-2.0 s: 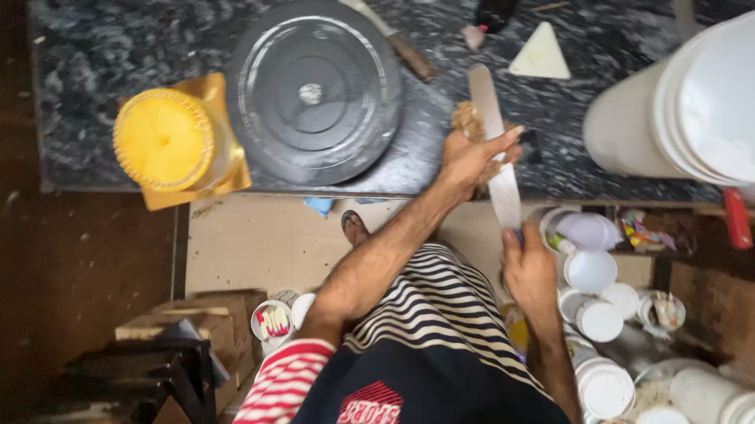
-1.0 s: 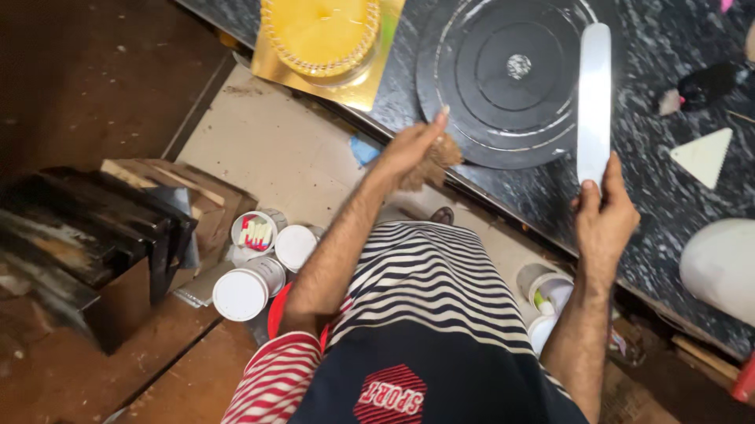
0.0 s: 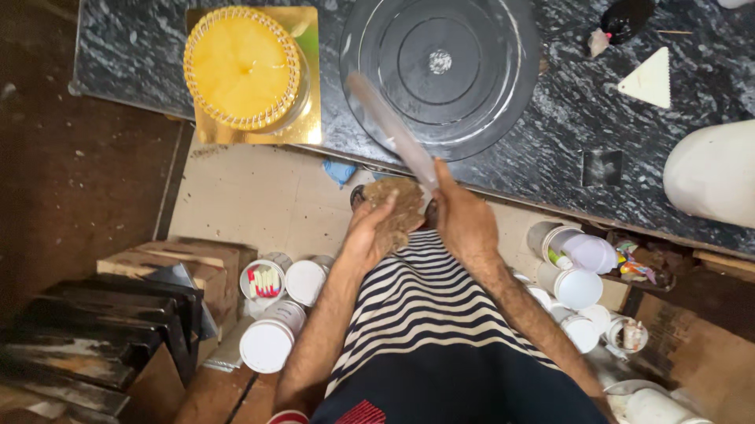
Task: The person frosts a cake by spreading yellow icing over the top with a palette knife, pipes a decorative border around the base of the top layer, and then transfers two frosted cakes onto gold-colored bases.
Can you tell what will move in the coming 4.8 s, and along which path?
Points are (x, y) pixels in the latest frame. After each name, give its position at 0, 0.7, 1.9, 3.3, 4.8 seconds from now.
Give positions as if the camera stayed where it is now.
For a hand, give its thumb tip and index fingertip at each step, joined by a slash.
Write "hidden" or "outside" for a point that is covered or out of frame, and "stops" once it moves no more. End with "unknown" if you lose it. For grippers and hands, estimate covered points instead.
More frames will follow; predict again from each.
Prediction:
palette knife with blue handle: (410, 153) (502, 222) (586, 137) stops
brown rag: (395, 206) (446, 132) (546, 179) hidden (523, 154)
left hand: (397, 200)/(407, 187) (475, 123)/(471, 113) (524, 211)/(527, 196) outside (255, 76)/(263, 56)
right hand: (437, 196)/(442, 160) (519, 281)/(533, 245) (559, 165)/(567, 150) (554, 123)/(558, 118) (454, 166)/(449, 127)

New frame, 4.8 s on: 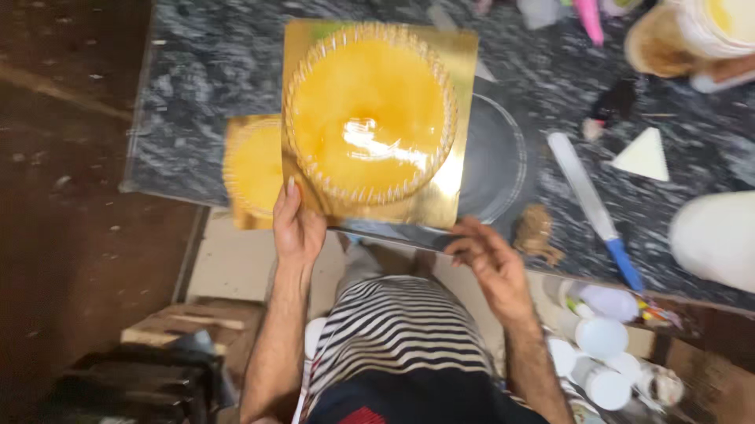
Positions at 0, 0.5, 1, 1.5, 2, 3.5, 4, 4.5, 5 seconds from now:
brown rag: (537, 233) (537, 233) (530, 218) (530, 219) (561, 224) stops
large yellow cake on gold board: (372, 118) (445, 165) (456, 155) (493, 177) stops
white piping paper: hidden hidden hidden hidden hidden hidden (492, 240) (533, 336) (585, 356)
left hand: (295, 184)/(301, 167) (378, 226)/(380, 216) (374, 221)/(377, 212) (402, 273)/(404, 268) (479, 308)/(455, 291) (408, 346)/(402, 340) (433, 334)/(425, 324) (508, 355)/(490, 329) (541, 342)/(520, 336)
right hand: (479, 261)/(470, 222) (494, 247)/(501, 235) (526, 233)/(553, 213) (529, 227)/(548, 225) (491, 314)/(474, 320) (483, 183)/(494, 169) (497, 268)/(502, 251) (572, 345)/(578, 296) (641, 346)/(631, 336)

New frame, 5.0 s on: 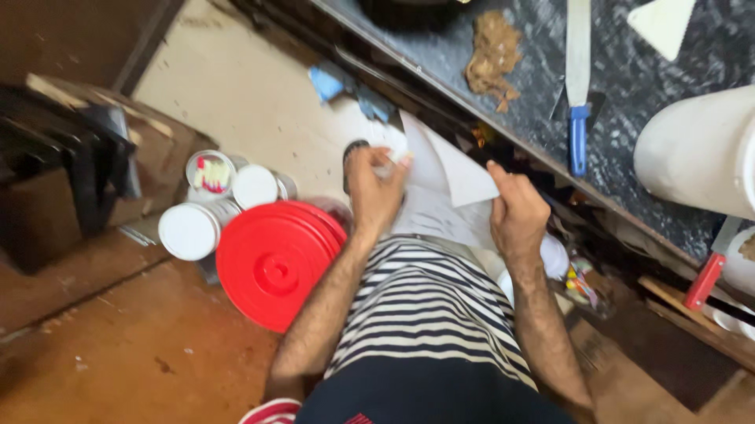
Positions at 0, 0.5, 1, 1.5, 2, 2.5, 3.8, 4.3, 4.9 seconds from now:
white piping paper: (442, 183) (479, 202) (528, 210) (503, 199) (483, 216) (468, 221) (466, 170) (442, 196) (444, 191)
left hand: (409, 162)/(391, 150) (480, 212)/(471, 202) (487, 147)/(475, 89) (491, 149)/(493, 124) (489, 167)/(505, 160) (456, 162)/(481, 149) (464, 153)/(477, 137) (459, 210)/(480, 193) (419, 141)/(414, 129)
right hand: (498, 184)/(491, 162) (511, 229)/(523, 192) (579, 241)/(593, 229) (561, 242)/(572, 235) (537, 261)/(547, 247) (530, 265)/(538, 245) (526, 239)/(534, 227) (472, 230)/(477, 219) (457, 243)/(465, 216)

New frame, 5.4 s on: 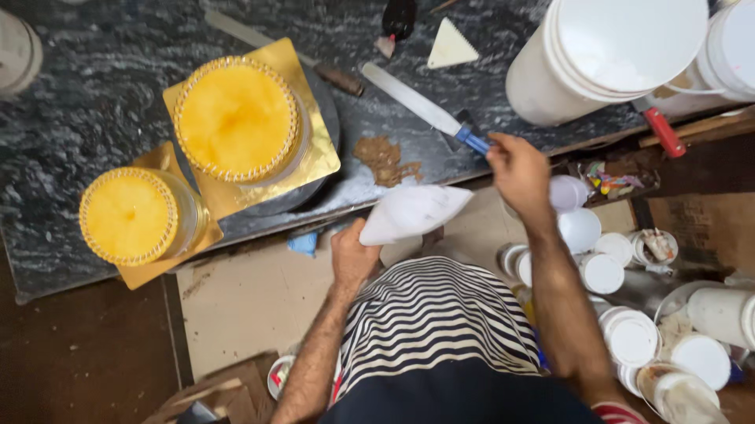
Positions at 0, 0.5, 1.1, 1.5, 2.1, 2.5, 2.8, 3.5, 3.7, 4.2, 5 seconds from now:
palette knife with blue handle: (432, 113) (498, 184) (615, 240) (504, 232) (542, 143) (558, 155) (484, 172) (536, 190) (468, 199) (519, 188) (497, 214)
white piping paper: (410, 212) outside outside (537, 78) (487, 55) (502, 54) (477, 75) (468, 88) (455, 88) (447, 99) (443, 73)
large white cream bucket: (602, 53) (602, 53) (566, 66) (546, 106) (528, 106) (534, 105) (525, 113) (518, 116) (513, 121) (513, 123) (521, 107)
left hand: (383, 225)/(369, 234) (491, 49)/(481, 44) (545, 61)/(534, 44) (529, 130)/(517, 99) (495, 110)/(490, 89) (504, 120)/(503, 85) (485, 141)/(471, 126) (479, 151)/(461, 143) (472, 155)/(455, 145) (470, 159)/(444, 158) (484, 138)/(465, 130)
right hand: (491, 154)/(493, 136) (524, 211)/(521, 184) (631, 270)/(624, 274) (526, 238)/(534, 210) (574, 157)/(567, 111) (576, 168)/(555, 135) (513, 202)/(507, 162) (548, 190)/(551, 156) (490, 211)/(494, 185) (529, 206)/(531, 177) (525, 231)/(520, 205)

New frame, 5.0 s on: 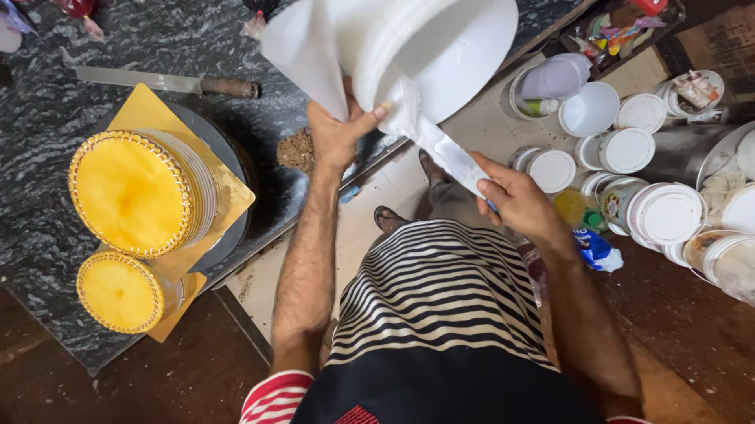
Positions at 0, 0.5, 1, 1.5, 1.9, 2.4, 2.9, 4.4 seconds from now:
palette knife with blue handle: (458, 163) (480, 126) (479, 138) (531, 147) (553, 164) (593, 195) (538, 185) (583, 199)
white piping paper: (307, 53) (318, 53) (334, 69) (258, 5) (414, 71) (463, 196) (446, 222) (409, 166)
large white cream bucket: (419, 49) (422, 49) (426, 61) outside outside stops
left hand: (388, 107)/(365, 105) (392, 112)/(366, 120) (399, 124)/(371, 129) (340, 24)/(341, 37) (377, 104)/(352, 81) (423, 179)/(404, 157) (425, 199)/(396, 184) (370, 166)/(346, 161)
right hand: (479, 185)/(468, 154) (512, 169)/(482, 127) (500, 167)/(481, 132) (569, 193)/(558, 160) unknown

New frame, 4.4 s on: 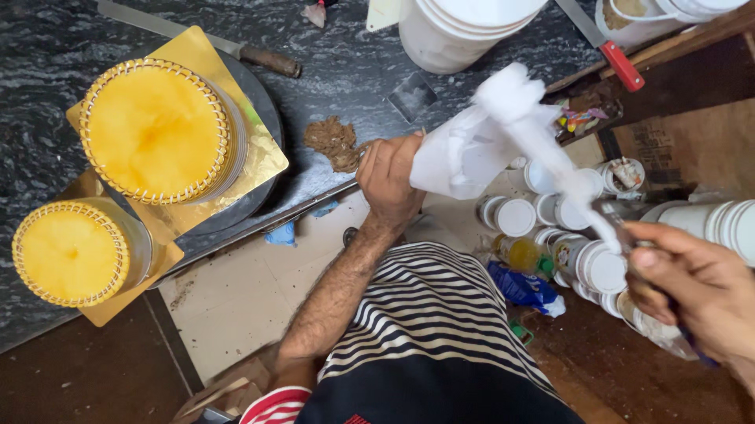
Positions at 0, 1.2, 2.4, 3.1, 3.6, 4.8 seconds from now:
palette knife with blue handle: (596, 212) (494, 12) (494, 12) (494, 12) hidden hidden
white piping paper: (472, 151) (408, 184) (370, 235) (376, 262) (326, 296) (413, 284)
left hand: (428, 148)/(417, 135) (429, 194)/(400, 159) (415, 251)/(399, 205) (411, 282)/(406, 228) (336, 292)/(351, 261) (386, 281)/(389, 266)
right hand: (639, 264)/(613, 242) (409, 196)/(421, 186) (374, 228)/(360, 220) (373, 249)/(357, 251) (342, 290)/(323, 289) unknown

